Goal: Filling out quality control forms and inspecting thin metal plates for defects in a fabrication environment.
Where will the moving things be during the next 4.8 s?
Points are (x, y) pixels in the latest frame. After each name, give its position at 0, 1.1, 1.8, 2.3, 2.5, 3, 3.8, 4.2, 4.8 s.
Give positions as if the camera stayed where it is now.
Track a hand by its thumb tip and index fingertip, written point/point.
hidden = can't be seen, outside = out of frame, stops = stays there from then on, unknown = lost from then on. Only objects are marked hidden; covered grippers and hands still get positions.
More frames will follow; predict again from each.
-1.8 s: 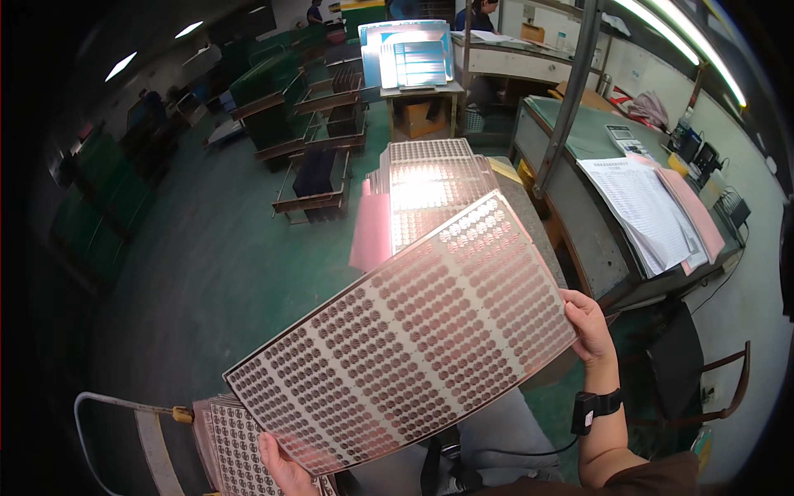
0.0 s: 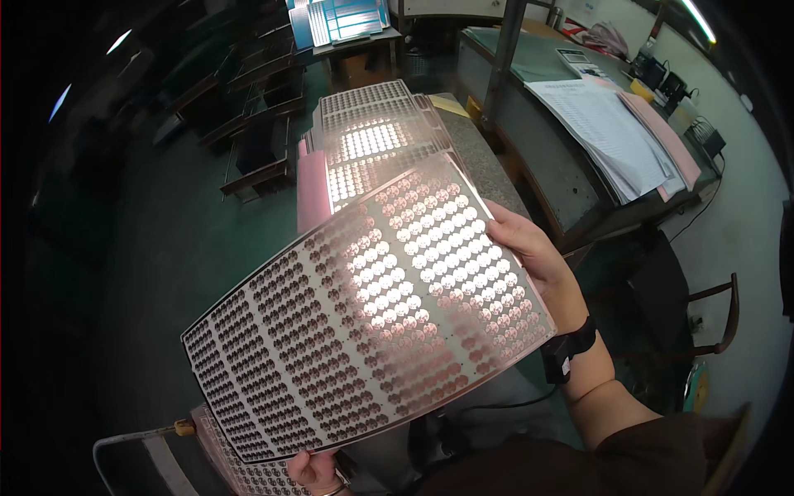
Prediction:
copper-patterned thin plate: (347, 310) (326, 309) (357, 299) (352, 310) (352, 313) (342, 320) (340, 322) (349, 316) (340, 321)
left hand: (300, 457)/(285, 418) (307, 435)/(287, 400) (291, 426)/(276, 393) (297, 442)/(269, 401) (299, 445)/(270, 403) (292, 449)/(267, 408) (257, 444)/(247, 419) (246, 438)/(249, 429) (232, 442)/(236, 433)
right hand: (491, 226)/(462, 207) (499, 213)/(476, 196) (537, 222)/(520, 211) (536, 225)/(520, 209) (534, 227)/(518, 211) (531, 231)/(516, 212) (520, 239)/(499, 217) (506, 244)/(481, 224) (469, 246)/(446, 230)

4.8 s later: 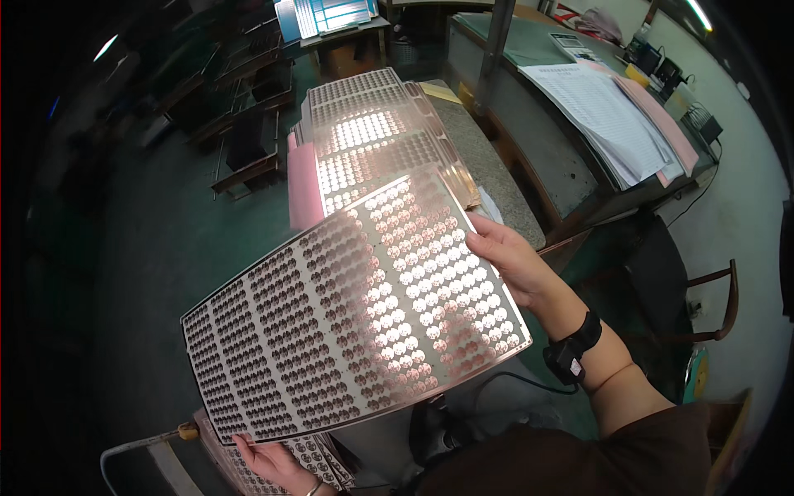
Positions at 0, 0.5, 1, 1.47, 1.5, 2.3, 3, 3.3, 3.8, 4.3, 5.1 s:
copper-patterned thin plate: (337, 316) (252, 294) (311, 252) (386, 302) (388, 305) (359, 338) (359, 325) (330, 273) (309, 288) (400, 322) (350, 294)
left hand: (234, 440)/(237, 431) (289, 406)/(277, 375) (267, 432)/(269, 389) (293, 413)/(293, 391) (293, 414)/(295, 392) (265, 426)/(265, 413) (254, 436)/(254, 427) (220, 448)/(213, 434) (199, 451)/(192, 437) (223, 428)/(239, 388) (259, 411)/(247, 381)
right hand: (468, 236)/(444, 220) (461, 248)/(422, 247) (415, 286)/(398, 256) (550, 186)/(534, 179) (556, 186)/(541, 179) (536, 204)/(514, 203) (523, 224)/(503, 224) (531, 198)/(521, 187) (546, 180)/(540, 168) (592, 259)/(575, 264) (537, 213)/(515, 204)

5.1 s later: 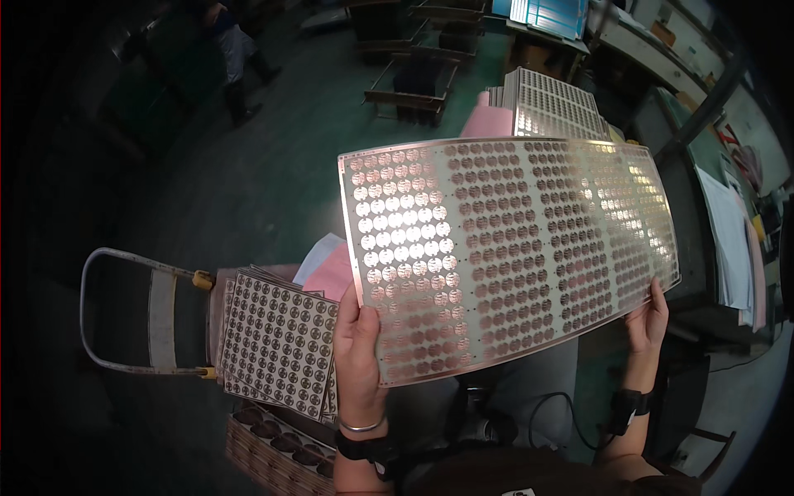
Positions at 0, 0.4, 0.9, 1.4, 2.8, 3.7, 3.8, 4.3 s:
copper-patterned thin plate: (515, 250) (529, 225) (528, 232) (522, 248) (482, 214) (269, 318) (266, 321) (293, 346)
left hand: (367, 305)/(365, 270) (372, 335)/(361, 292) (374, 331)/(363, 290) (373, 336)/(371, 298) (330, 341)/(338, 316) (297, 375)/(282, 356) (289, 382)/(275, 363) (298, 328)/(298, 321)
right hand: (656, 280)/(645, 263) (679, 279)/(669, 255) (667, 277)/(655, 256) (651, 283)/(639, 265) (606, 329)/(584, 294) (465, 326)/(447, 314) (478, 315)/(460, 302) (608, 247)/(610, 230)

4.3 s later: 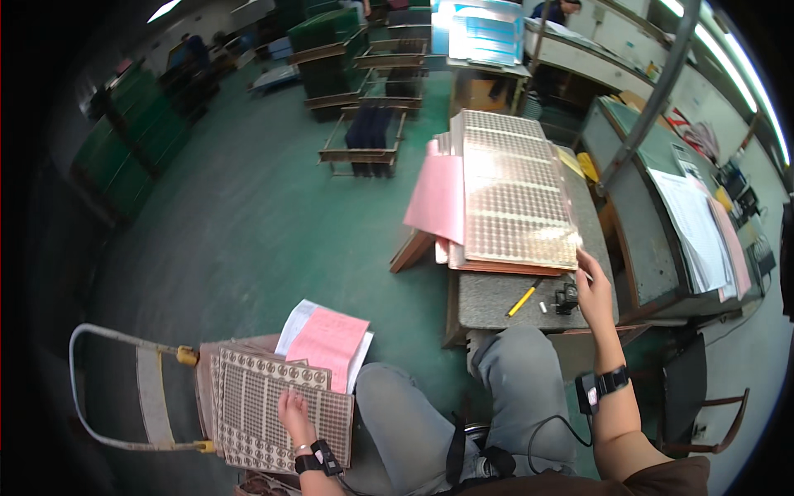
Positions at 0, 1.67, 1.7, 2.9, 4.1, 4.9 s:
copper-patterned thin plate: (288, 415) (372, 424) stops
copper-patterned thin plate: (515, 188) (481, 225) (486, 224) (498, 304) (414, 270) (441, 277)
left hand: (289, 396)/(288, 389) (408, 375)/(405, 348) (417, 374)/(417, 349) (281, 380)/(288, 375) (411, 381)/(413, 349) (370, 385)/(368, 355)
right hand: (574, 272)/(574, 255) (555, 325)/(535, 296) (556, 328)/(537, 300) (647, 304)/(626, 285) (556, 340)/(537, 319) (572, 339)/(538, 335)

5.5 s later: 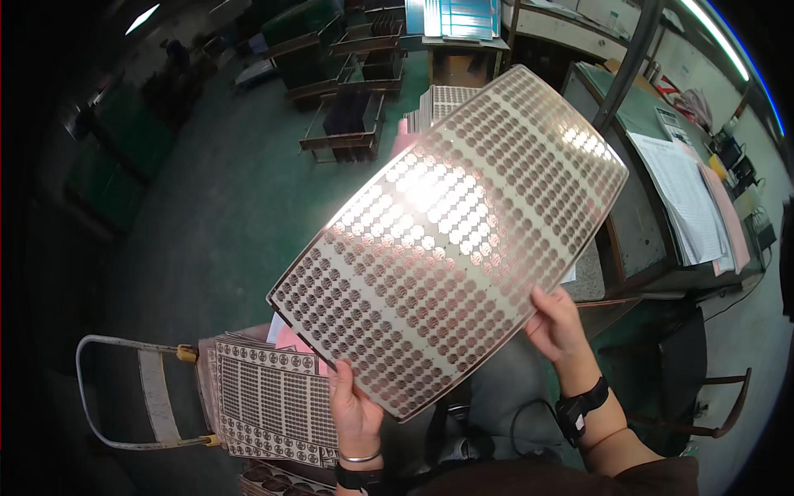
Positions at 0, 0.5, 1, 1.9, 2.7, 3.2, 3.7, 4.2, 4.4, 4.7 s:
copper-patterned thin plate: (459, 238) (471, 286) (492, 289) (478, 315) (487, 292) (390, 307) (331, 318) (239, 371) (263, 386) (268, 416)
left hand: (337, 363)/(344, 340) (274, 370)/(278, 362) (271, 380)/(269, 366) (284, 401)/(270, 377) (307, 401)/(301, 365) (331, 421)/(330, 426) (342, 400)/(347, 373) (281, 420)/(269, 406) (289, 428)/(289, 424) (278, 409)/(280, 401)
right hand: (544, 287)/(527, 263) (643, 262)/(619, 246) (614, 273)/(594, 264) (625, 259)/(603, 236) (588, 271)/(571, 245) (571, 284)/(558, 266) (567, 276)/(553, 268) (416, 345)/(402, 330) (476, 309)/(463, 294) (532, 260)/(524, 242)

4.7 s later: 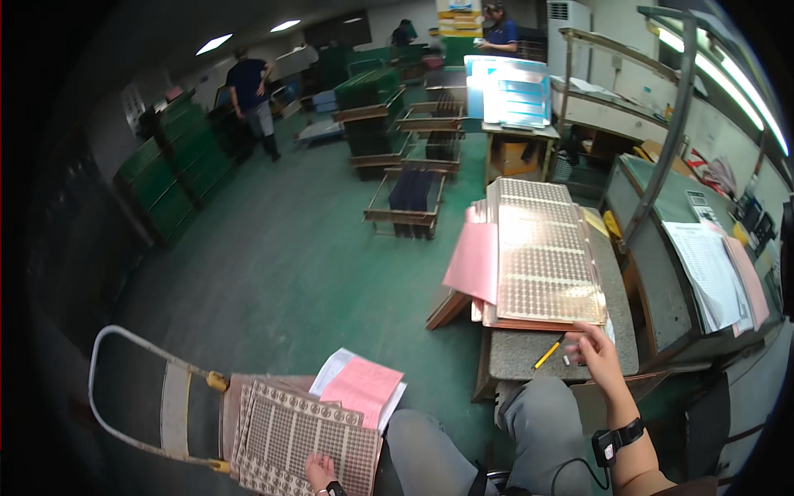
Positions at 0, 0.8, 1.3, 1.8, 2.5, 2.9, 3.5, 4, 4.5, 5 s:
copper-patterned thin plate: (310, 449) (337, 413) stops
copper-patterned thin plate: (546, 248) (561, 247) (565, 243) (577, 263) (582, 301) (549, 330) (548, 365) (549, 356) (539, 380) (485, 312)
left hand: (317, 446)/(322, 439) (503, 302)/(500, 298) (519, 294)/(513, 280) (510, 332)/(508, 313) (457, 392)/(460, 374) (396, 400)/(406, 386) (362, 421)/(354, 405) (335, 411)/(328, 396) (349, 390)/(342, 363) (469, 404)/(464, 377)
right hand: (588, 342)/(583, 326) (590, 333)/(595, 315) (587, 334)/(589, 315) (658, 352)/(657, 332) (616, 368)/(607, 346) (651, 350)/(639, 337) (665, 363)/(650, 352) (662, 361)/(655, 347) (659, 347)/(646, 338) (579, 386)/(565, 366)

